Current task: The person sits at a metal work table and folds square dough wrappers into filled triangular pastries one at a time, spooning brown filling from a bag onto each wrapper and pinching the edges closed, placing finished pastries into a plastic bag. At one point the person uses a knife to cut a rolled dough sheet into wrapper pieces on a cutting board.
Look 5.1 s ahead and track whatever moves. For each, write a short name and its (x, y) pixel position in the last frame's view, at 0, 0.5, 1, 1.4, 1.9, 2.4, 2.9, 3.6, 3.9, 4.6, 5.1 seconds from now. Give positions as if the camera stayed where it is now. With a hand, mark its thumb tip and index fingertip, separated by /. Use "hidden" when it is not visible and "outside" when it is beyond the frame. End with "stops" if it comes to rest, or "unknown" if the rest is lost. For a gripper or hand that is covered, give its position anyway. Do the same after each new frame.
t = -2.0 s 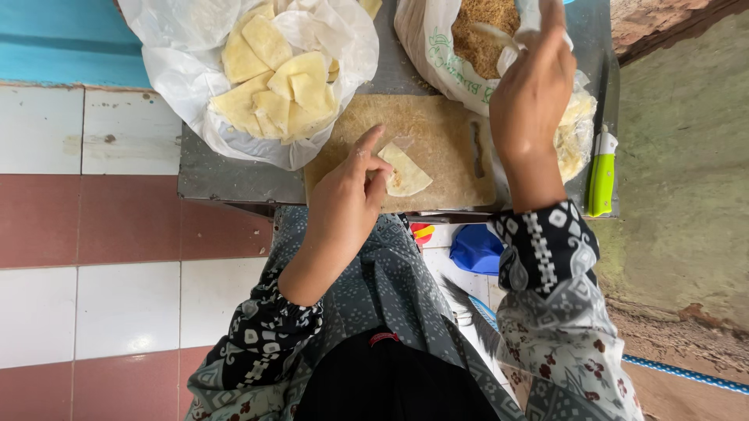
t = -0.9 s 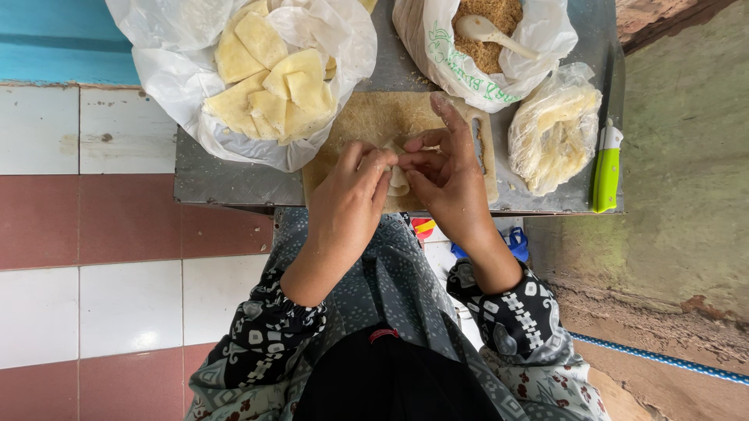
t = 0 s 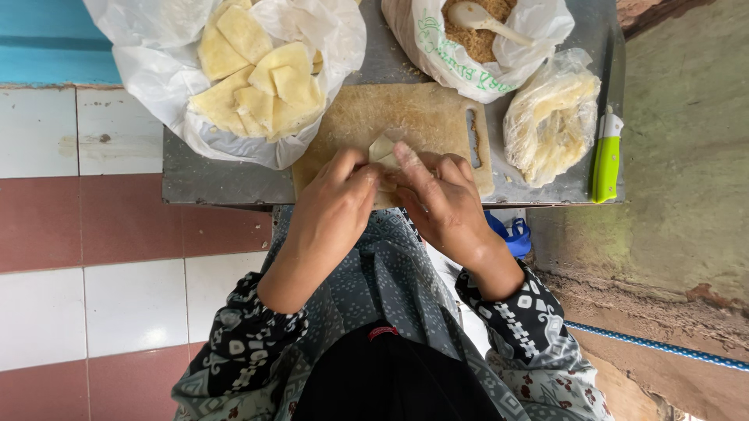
pale dough wrapper: (386, 160) (384, 157) (381, 157) (385, 154) (387, 155) (386, 150) (388, 146) (382, 133) (368, 138) hidden hidden
pale dough wrapper: (284, 69) (284, 69) (284, 69) (284, 69) (284, 69) (284, 69) (284, 69) (284, 69) (284, 69) (307, 86) (337, 119)
left hand: (376, 183)/(377, 170) (380, 171)/(377, 164) (377, 173)/(372, 164) (375, 154)/(367, 153) (375, 175)/(376, 164) (374, 185)/(375, 155) (374, 172)/(370, 137) (368, 147)/(357, 95) (265, 128)/(240, 75) (306, 81)/(303, 62) (326, 101)/(323, 99)
right hand: (404, 192)/(409, 145) (398, 167)/(440, 103) (394, 173)/(418, 104) (397, 164)/(426, 92) (397, 174)/(421, 117) (395, 176)/(401, 138) (407, 172)/(414, 110) (418, 153)/(420, 88) (368, 140)/(378, 61) outside (364, 116)/(399, 20)

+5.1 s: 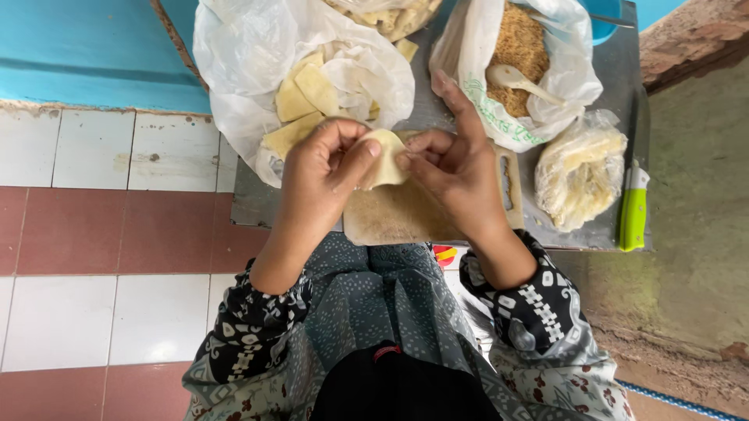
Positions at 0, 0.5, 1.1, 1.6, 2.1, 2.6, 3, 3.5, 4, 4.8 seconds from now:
pale dough wrapper: (383, 159) (430, 211) (411, 204) (421, 205) (426, 209) (422, 210) (419, 210) (462, 199) (418, 204) (418, 203)
left hand: (374, 143)/(370, 141) (427, 198)/(431, 178) (394, 190)/(392, 157) (413, 196)/(413, 167) (400, 203)/(397, 182) (397, 207)/(394, 188) (399, 204)/(395, 193) (457, 199)/(448, 195) (390, 203)/(383, 201) (386, 202)/(384, 197)
right hand: (406, 158)/(443, 77) (579, 210)/(582, 180) (554, 202)/(541, 180) (580, 209)/(559, 199) (488, 222)/(459, 207) (471, 219)/(432, 179) (462, 219)/(426, 180) (542, 111)/(544, 84) (530, 69)/(520, 66) (549, 55)/(539, 56)

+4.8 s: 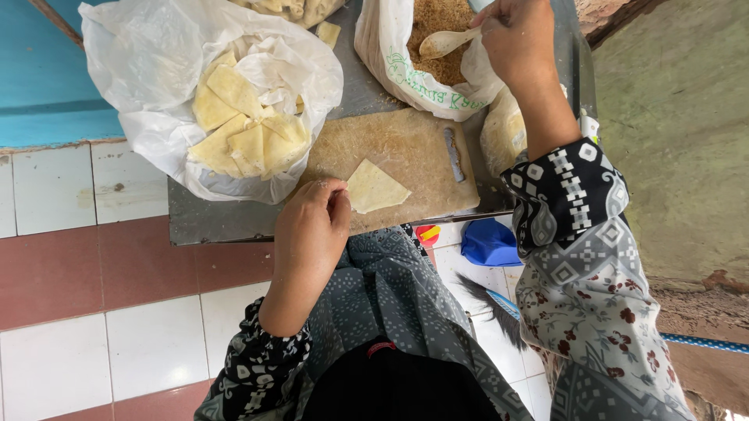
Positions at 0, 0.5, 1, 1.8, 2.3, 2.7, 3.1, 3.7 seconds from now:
white plastic spoon: (454, 40) (455, 37) (443, 45) (402, 176) (389, 187) (389, 191) (391, 189) hidden
left hand: (343, 193)/(340, 188) (344, 192)/(340, 190) (346, 192)/(340, 190) (346, 195)/(336, 174) (347, 197)/(338, 175) (347, 197)/(341, 184) (343, 200)/(335, 189) (358, 199)/(360, 191)
right hand: (484, 14)/(474, 17) (492, 20)/(482, 20) (467, 21)/(452, 22) (438, 159)/(429, 160) (427, 184)/(418, 180) (428, 195)/(414, 186) (430, 190)/(420, 185) (495, 6)/(502, 10)

